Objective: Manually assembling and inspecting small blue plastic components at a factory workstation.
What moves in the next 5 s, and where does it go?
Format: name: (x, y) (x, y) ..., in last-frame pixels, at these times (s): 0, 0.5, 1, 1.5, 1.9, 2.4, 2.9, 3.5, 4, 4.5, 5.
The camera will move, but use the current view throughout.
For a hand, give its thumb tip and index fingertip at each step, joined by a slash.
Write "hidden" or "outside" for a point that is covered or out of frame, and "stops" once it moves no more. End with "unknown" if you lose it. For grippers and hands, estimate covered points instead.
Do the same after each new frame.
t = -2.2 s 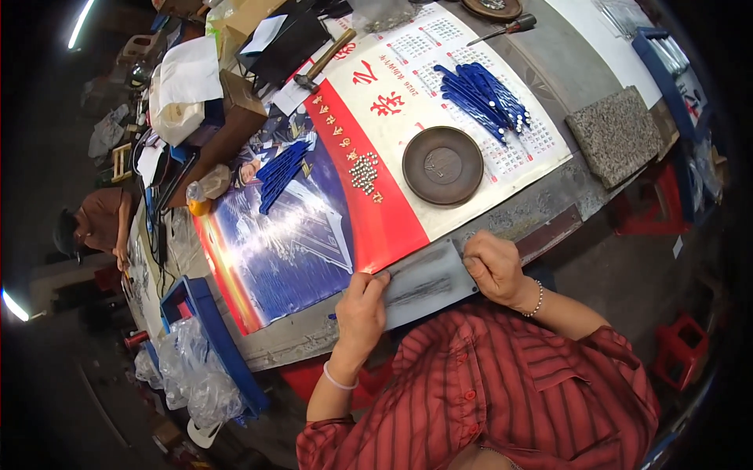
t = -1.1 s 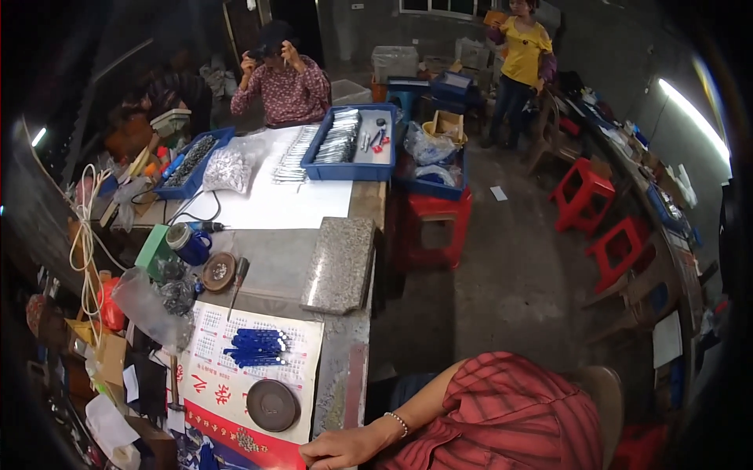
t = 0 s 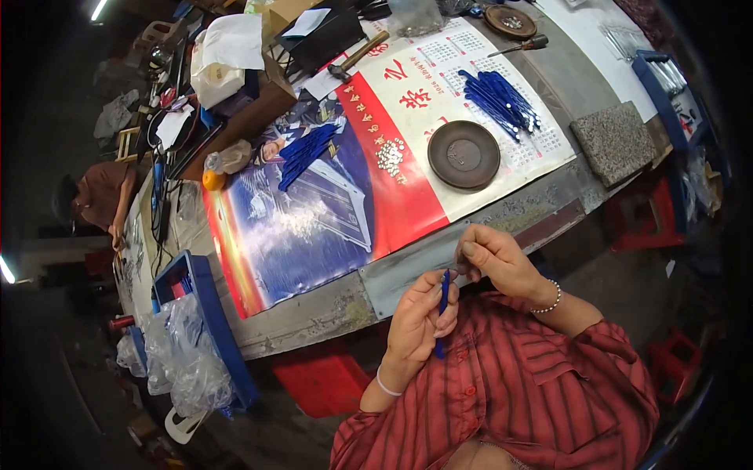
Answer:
blue plastic stick: (442, 310) (443, 310) (442, 305) (442, 276) (431, 276) (433, 279) stops
left hand: (436, 289)/(450, 274) (436, 287)/(451, 271) (431, 283)/(438, 269) (446, 290)/(441, 275) (438, 293)/(430, 279) (441, 294)/(431, 282) (432, 294)/(425, 287) (431, 295)/(425, 288) (432, 300)/(424, 292) (435, 298)/(427, 289) (438, 299)/(429, 284)
right hand: (466, 246)/(464, 259) (458, 253)/(458, 261) (452, 261)/(456, 261) (437, 276)/(457, 270) (430, 283)/(450, 281) (430, 283)/(439, 271) (430, 283)/(440, 278) (434, 282)/(438, 273) (436, 289)/(440, 280) (435, 285)/(439, 277) (428, 289)/(442, 282)

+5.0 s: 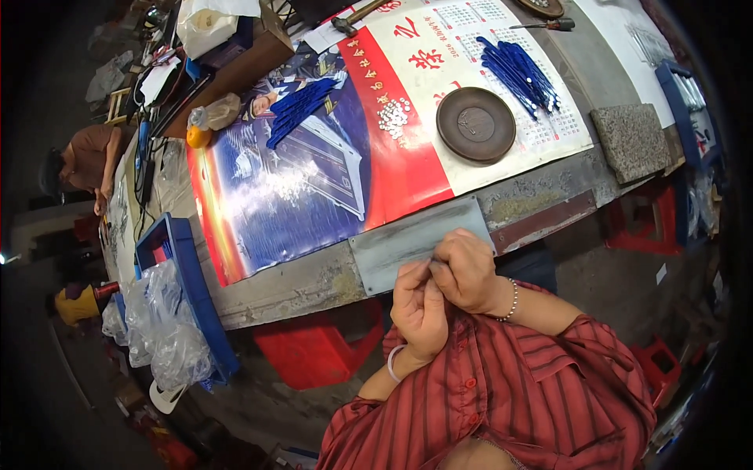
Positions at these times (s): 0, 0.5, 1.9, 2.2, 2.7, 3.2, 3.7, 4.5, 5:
blue plastic stick: (429, 264) (427, 265) (452, 292) (551, 86) hidden hidden hidden hidden hidden
left hand: (435, 281)/(427, 263) (428, 278)/(421, 264) (465, 247)/(447, 193) (400, 192)/(379, 151) (348, 225)/(348, 206) (297, 146)/(298, 135) (296, 152)/(295, 138) (305, 127)/(303, 119) (307, 131)/(300, 126)
right hand: (426, 269)/(441, 262) (435, 253)/(443, 256) (489, 263)/(484, 250) (564, 100)/(563, 92) (551, 87)/(551, 80) (567, 86)/(567, 75) (543, 67)/(541, 50) (558, 77)/(559, 76) (534, 158)/(536, 147)

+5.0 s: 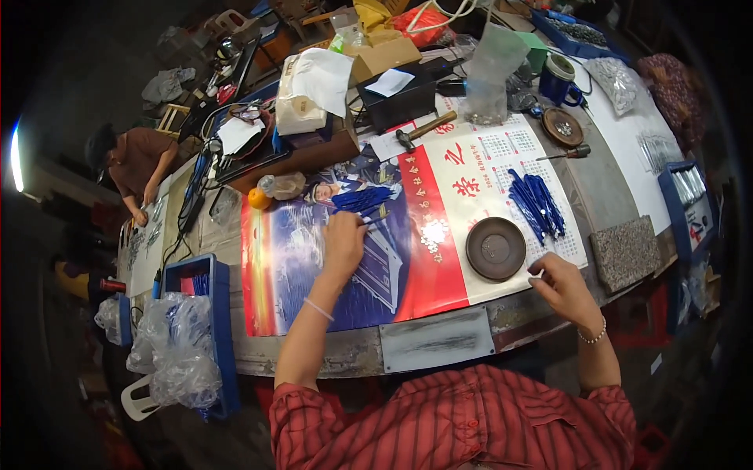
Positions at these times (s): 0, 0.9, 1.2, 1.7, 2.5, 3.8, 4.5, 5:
blue plastic stick: hidden (396, 336) (384, 349) (425, 343) (440, 353) (445, 365) (419, 352) (396, 335)
left hand: (362, 227)/(357, 222) (386, 333)/(386, 321) (381, 346)/(385, 336) (425, 350)/(426, 340) (442, 355)/(441, 347) (439, 383)/(445, 372) (421, 356)/(424, 344) (396, 341)/(397, 329)
right hand: (536, 279)/(539, 271) outside (466, 348)/(453, 334) (501, 255)/(504, 248) (504, 274)/(514, 266) (467, 389)/(459, 381) (491, 252)/(491, 244) (448, 344)/(445, 338)

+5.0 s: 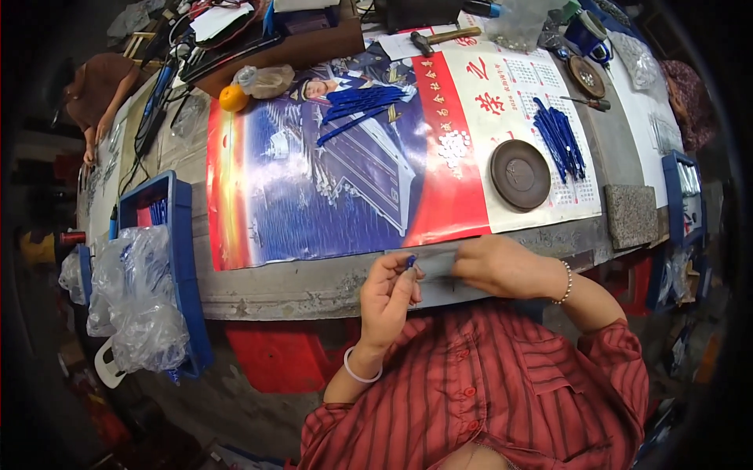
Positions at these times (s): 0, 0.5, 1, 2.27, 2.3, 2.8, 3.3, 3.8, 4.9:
blue plastic stick: (409, 266) (408, 291) (419, 302) (449, 304) (448, 304) (425, 297) (441, 285) (446, 273) (472, 286)
left hand: (409, 274)/(410, 258) (407, 296)/(407, 279) (419, 307)/(421, 292) (443, 307)/(448, 294) (441, 308)/(446, 294) (425, 304)/(429, 288) (439, 296)/(443, 279) (449, 284)/(448, 256) (471, 304)/(469, 282)
right hand: (469, 279)/(465, 271) (457, 296)/(460, 290) (466, 286)/(462, 276) (464, 286)/(459, 273) (466, 272)/(463, 263) (461, 168)/(465, 162) (472, 171)/(474, 164) (470, 260)/(466, 254) (479, 294)/(490, 290)

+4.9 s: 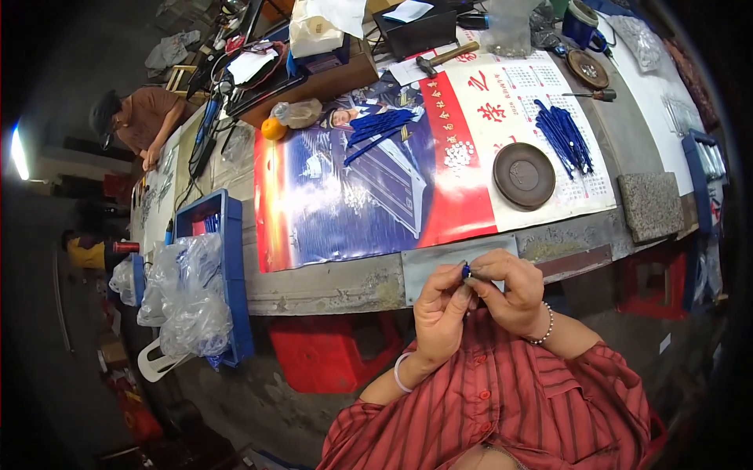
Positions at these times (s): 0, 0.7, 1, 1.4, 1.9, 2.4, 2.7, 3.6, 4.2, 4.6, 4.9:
blue plastic stick: (465, 274) (477, 277) (465, 280) (466, 276) (462, 276) (468, 283) (455, 281) (474, 280) (450, 259) (435, 255) (427, 259)
left hand: (467, 292)/(462, 271) (475, 300)/(471, 280) (461, 300)/(465, 289) (461, 292)/(468, 282) (456, 293)/(460, 284) (464, 293)/(460, 270) (460, 292)/(452, 279) (466, 297)/(462, 283) (474, 259)/(483, 250) (460, 258)/(471, 253) (452, 258)/(466, 249)
right hand: (472, 282)/(478, 276) (472, 280)/(483, 278) (458, 288)/(472, 278) (460, 285)/(475, 281) (460, 285)/(473, 278) (469, 288)/(503, 236) (460, 286)/(481, 239) (482, 270)/(504, 273) (526, 264)/(532, 264) unknown

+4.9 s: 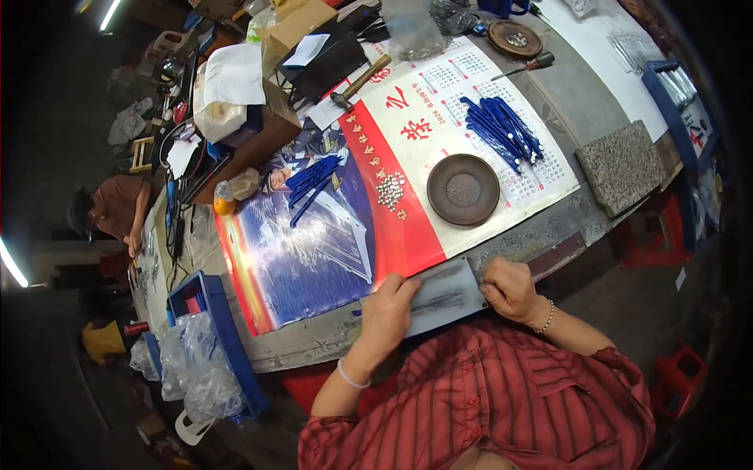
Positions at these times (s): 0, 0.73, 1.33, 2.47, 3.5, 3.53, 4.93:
blue plastic stick: (384, 301) (419, 300) (417, 304) (413, 310) (420, 316) stops
left hand: (408, 293)/(420, 280) (420, 303)/(422, 284) (421, 316)/(411, 296) (417, 321)/(404, 306) stops
right hand: (480, 285)/(491, 282) (456, 301)/(461, 294) (419, 308)/(428, 301) (409, 301)/(414, 298) (413, 310)/(419, 293) (413, 311)/(418, 296) (418, 318)/(424, 307)

